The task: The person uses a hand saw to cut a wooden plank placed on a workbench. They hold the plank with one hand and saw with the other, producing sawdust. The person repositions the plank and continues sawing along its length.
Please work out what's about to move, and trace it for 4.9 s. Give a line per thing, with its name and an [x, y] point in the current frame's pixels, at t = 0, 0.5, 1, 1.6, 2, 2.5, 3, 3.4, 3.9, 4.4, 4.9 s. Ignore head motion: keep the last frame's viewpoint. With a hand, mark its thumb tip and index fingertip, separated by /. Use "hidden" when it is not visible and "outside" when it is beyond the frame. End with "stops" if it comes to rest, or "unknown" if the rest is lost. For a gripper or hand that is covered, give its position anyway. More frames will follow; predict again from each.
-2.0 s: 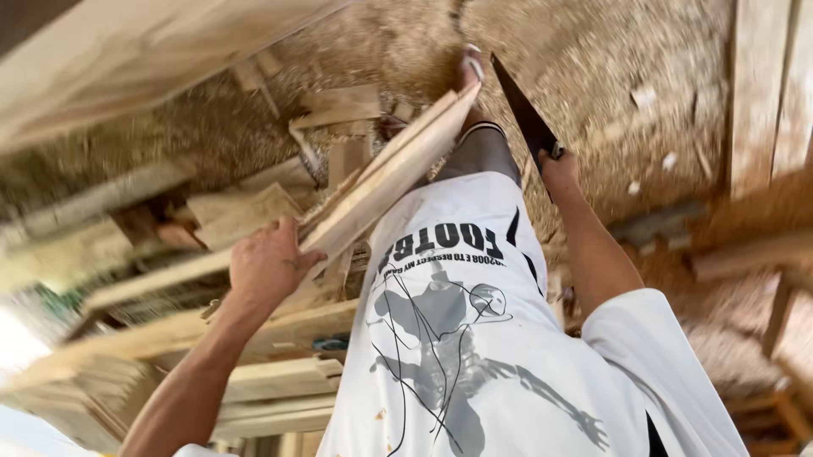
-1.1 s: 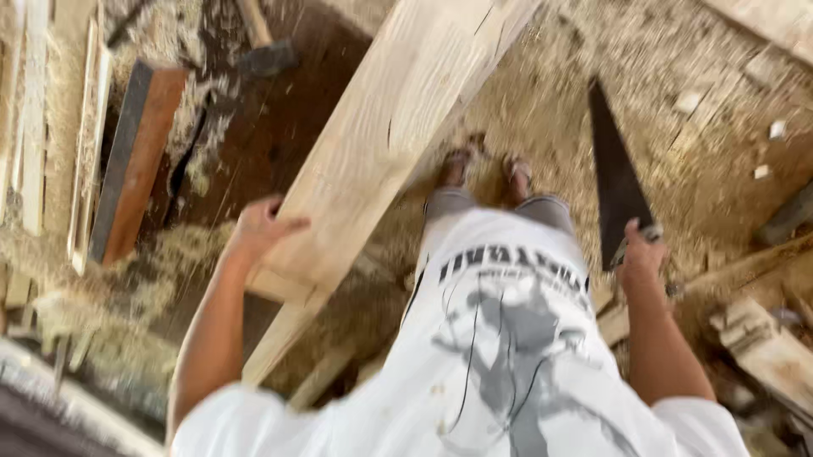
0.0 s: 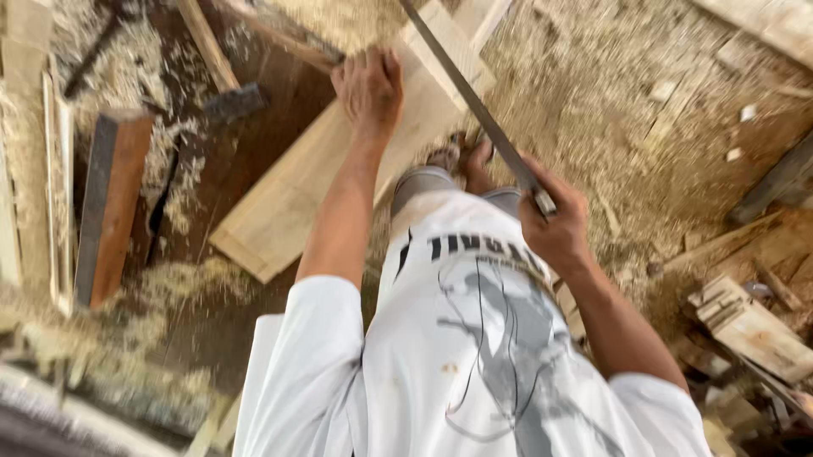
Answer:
hand saw: [475, 107] [439, 79] [435, 109] [424, 97] [413, 81] [374, 21] [587, 38] [524, 83] [485, 127] [497, 156] [508, 153]
wide pale wooden plank with tenon: [343, 150] [366, 146] [365, 149] [363, 154] [366, 152] [366, 156] [348, 139] [352, 172] [387, 167] [377, 160] [377, 170]
left hand: [393, 35]/[385, 41] [376, 37]/[371, 49] [372, 59]/[372, 81] [375, 69]/[380, 89] [374, 67]/[378, 85] [405, 108]/[384, 90] [384, 101]/[348, 65] [425, 131]/[402, 89] [430, 155]/[422, 107] [421, 147]/[406, 106] [415, 144]/[404, 108]
right hand: [529, 190]/[527, 155] [504, 190]/[498, 138] [508, 225]/[495, 175] [499, 209]/[484, 156] [475, 185]/[463, 129] [427, 126]/[420, 80] [584, 135]/[651, 105] [589, 180]/[592, 138] [597, 246]/[586, 204] [613, 290]/[604, 243] [604, 279]/[600, 224]

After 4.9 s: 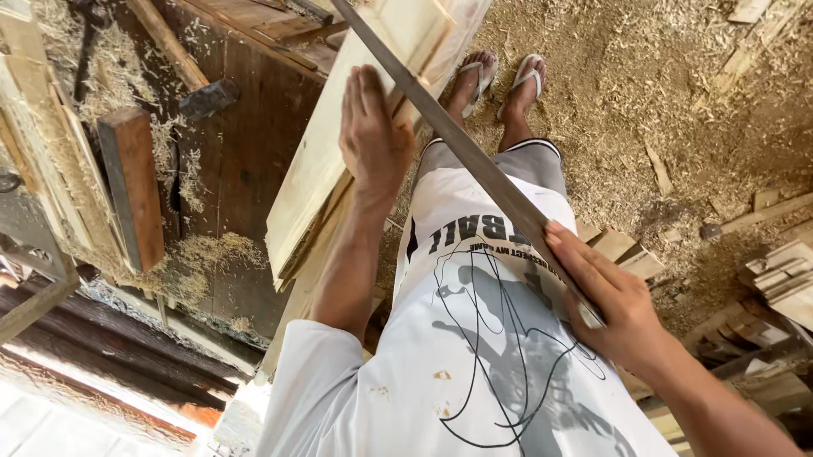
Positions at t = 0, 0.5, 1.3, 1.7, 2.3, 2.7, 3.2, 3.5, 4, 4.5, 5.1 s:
hand saw: [451, 133] [435, 118] [382, 68] [530, 46] [531, 71] [525, 49] [510, 50] [506, 44] [450, 33] [403, 100] [392, 83]
wide pale wooden plank with tenon: [343, 142] [345, 146] [327, 145] [305, 112] [316, 85] [315, 102] [322, 90] [292, 102] [287, 121] [265, 132] [266, 123]
left hand: [386, 109]/[365, 72] [391, 120]/[373, 75] [398, 117]/[381, 74] [349, 59]/[317, 29] [328, 14]/outside outside/[339, 8] outside/[312, 11] [376, 50]/outside [345, 41]/outside [348, 65]/[324, 4] [347, 68]/outside
right hand: [554, 276]/[543, 220] [528, 246]/[509, 190] [472, 203]/[459, 163] [543, 185]/[563, 166] [526, 193]/[539, 176] [527, 177]/[532, 170] [530, 170]/[542, 143] [531, 163]/[536, 139] [514, 134]/[512, 96] [493, 199]/[472, 157] [488, 189]/[467, 152]

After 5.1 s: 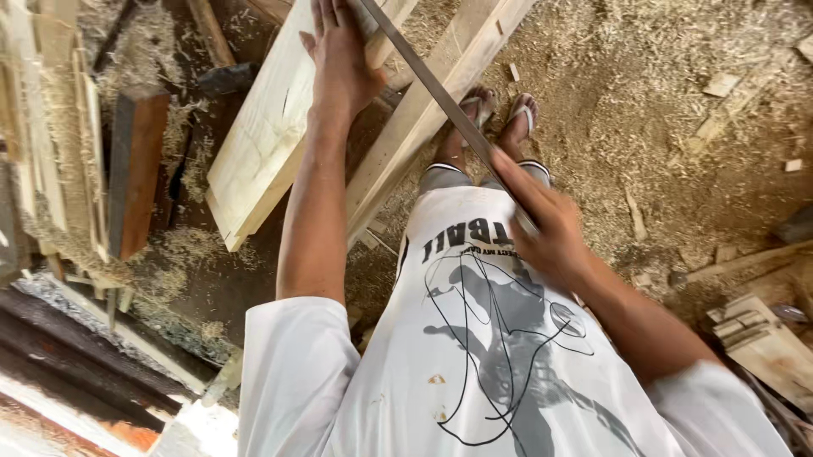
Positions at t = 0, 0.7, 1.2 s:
hand saw: [429, 83] [445, 100] [448, 96]
wide pale wooden plank with tenon: [286, 114] [289, 130] [294, 129]
left hand: [373, 73]/outside [380, 83]/[357, 13] [388, 84]/[356, 13]
right hand: [507, 196]/[495, 155] [518, 201]/[500, 160] [521, 199]/[511, 165]

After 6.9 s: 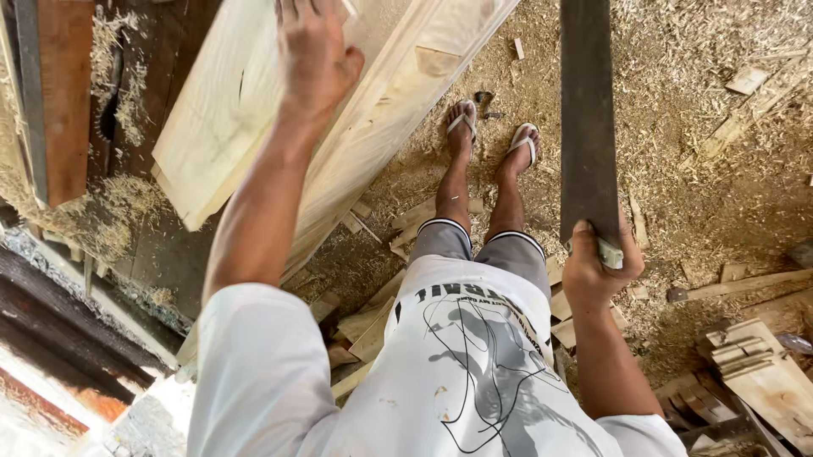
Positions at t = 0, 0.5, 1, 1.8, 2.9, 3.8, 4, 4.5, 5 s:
hand saw: [588, 108] [582, 105] [469, 58] [372, 9] outside outside outside outside outside
wide pale wooden plank with tenon: [248, 95] [259, 71] [270, 48] [274, 54] [265, 35] [268, 56] [274, 63] [264, 52] [295, 54]
right hand: [587, 220]/[603, 200] [582, 233]/[619, 233] [501, 212]/[518, 179] [450, 210]/[447, 153] [353, 20]/outside outside [383, 67]/outside outside outside

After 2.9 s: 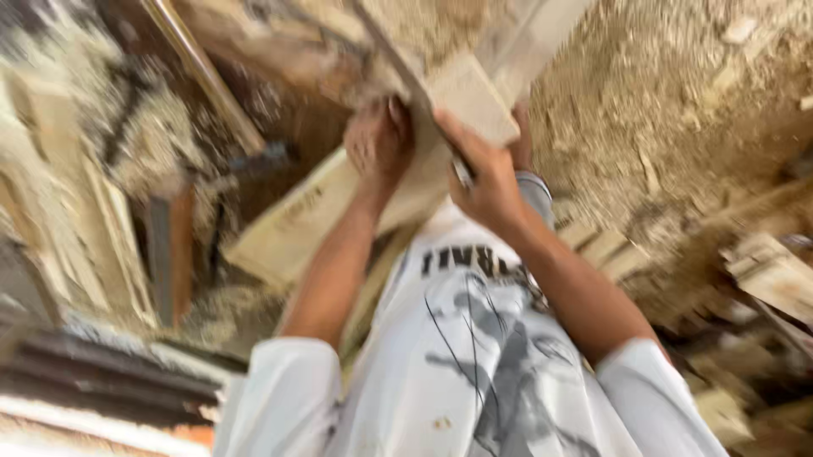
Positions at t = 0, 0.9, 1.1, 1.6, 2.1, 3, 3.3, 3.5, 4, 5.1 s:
hand saw: [400, 70] [357, 26] [411, 83] [350, 17] [367, 45] [455, 156] [376, 46] [449, 148] [438, 133] [669, 150]
wide pale wooden plank with tenon: [368, 178] [357, 178] [365, 185] [358, 182] [381, 173] [384, 175] [379, 178] [381, 177] [381, 181] [387, 177]
left hand: [396, 99]/[401, 105] [384, 65]/[389, 91] [381, 62]/[387, 89] [395, 77]/[389, 77] [382, 88]/[382, 100] [383, 100]/[388, 114] [390, 99]/[392, 111] [388, 97]/[391, 117] [394, 96]/[390, 96] [471, 72]/[434, 63]
right hand: [460, 169]/[446, 115] [449, 140]/[425, 88] [491, 199]/[482, 148] [440, 133]/[415, 79] [447, 161]/[424, 102] [537, 285]/[526, 230] [446, 176]/[438, 117] [530, 290]/[520, 233] [515, 276]/[506, 214] [634, 254]/[694, 265]

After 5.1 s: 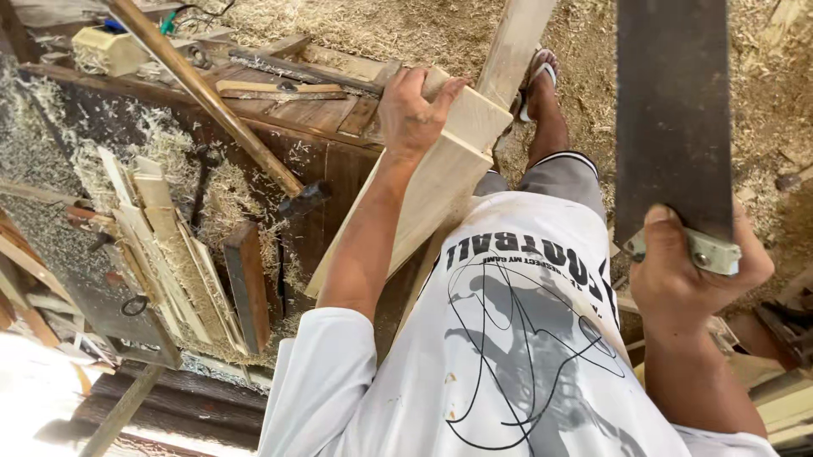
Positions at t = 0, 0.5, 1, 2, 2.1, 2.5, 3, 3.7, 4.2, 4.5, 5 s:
hand saw: [673, 108] [640, 96] [465, 154] [442, 151] [445, 140] [416, 119] [736, 67] [651, 70] [597, 82] [634, 93] [646, 85]
wide pale wooden plank with tenon: [409, 193] [410, 190] [406, 193] [404, 196] [402, 196] [409, 203] [423, 201] [420, 199] [417, 194] [413, 204] [433, 176]
left hand: [465, 83]/[432, 83] [426, 58]/[429, 83] [397, 114]/[409, 125] [404, 112]/[416, 120] [407, 113]/[416, 116] [413, 112]/[422, 122] [449, 78]/[432, 75] [448, 43]/[443, 60] [446, 27]/[440, 54] [447, 17]/[450, 54] [438, 25]/[442, 35]
right hand: [664, 221]/[729, 220] [651, 212]/[682, 182] [570, 281]/[548, 228] [552, 274]/[516, 214] [534, 243]/[505, 185] [497, 203]/[474, 152] [721, 209]/[726, 215] [677, 217]/[678, 213] [636, 226]/[630, 216] [661, 232]/[655, 228] [661, 214]/[660, 212]

